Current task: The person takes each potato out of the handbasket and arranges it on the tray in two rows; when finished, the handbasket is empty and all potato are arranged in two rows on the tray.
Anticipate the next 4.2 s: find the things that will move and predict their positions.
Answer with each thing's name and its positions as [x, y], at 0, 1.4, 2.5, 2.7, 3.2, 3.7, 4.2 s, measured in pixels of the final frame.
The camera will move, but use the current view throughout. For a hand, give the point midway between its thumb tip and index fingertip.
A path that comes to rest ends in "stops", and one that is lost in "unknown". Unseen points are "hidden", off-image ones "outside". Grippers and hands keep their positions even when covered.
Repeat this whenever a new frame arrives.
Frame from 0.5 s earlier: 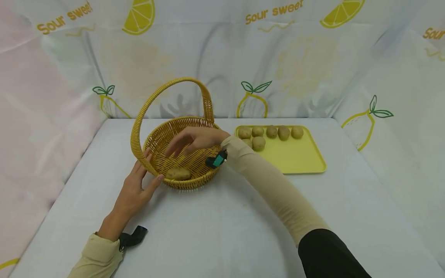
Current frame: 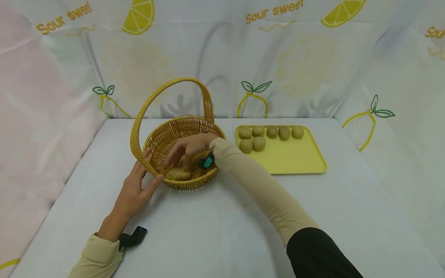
oblong yellow-brown potato: [179, 175] [173, 160] [177, 142] [178, 141] [183, 141] [191, 140] [203, 136]
right hand: [171, 168] [165, 162] [169, 145] [170, 144] [175, 144] [182, 143] [194, 139]

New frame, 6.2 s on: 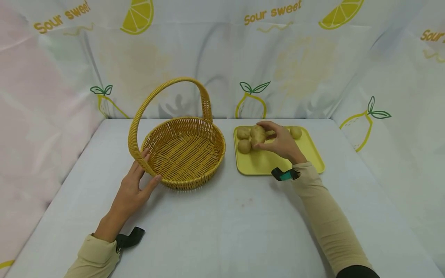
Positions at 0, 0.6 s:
oblong yellow-brown potato: [258, 136] [269, 139]
right hand: [252, 135] [263, 139]

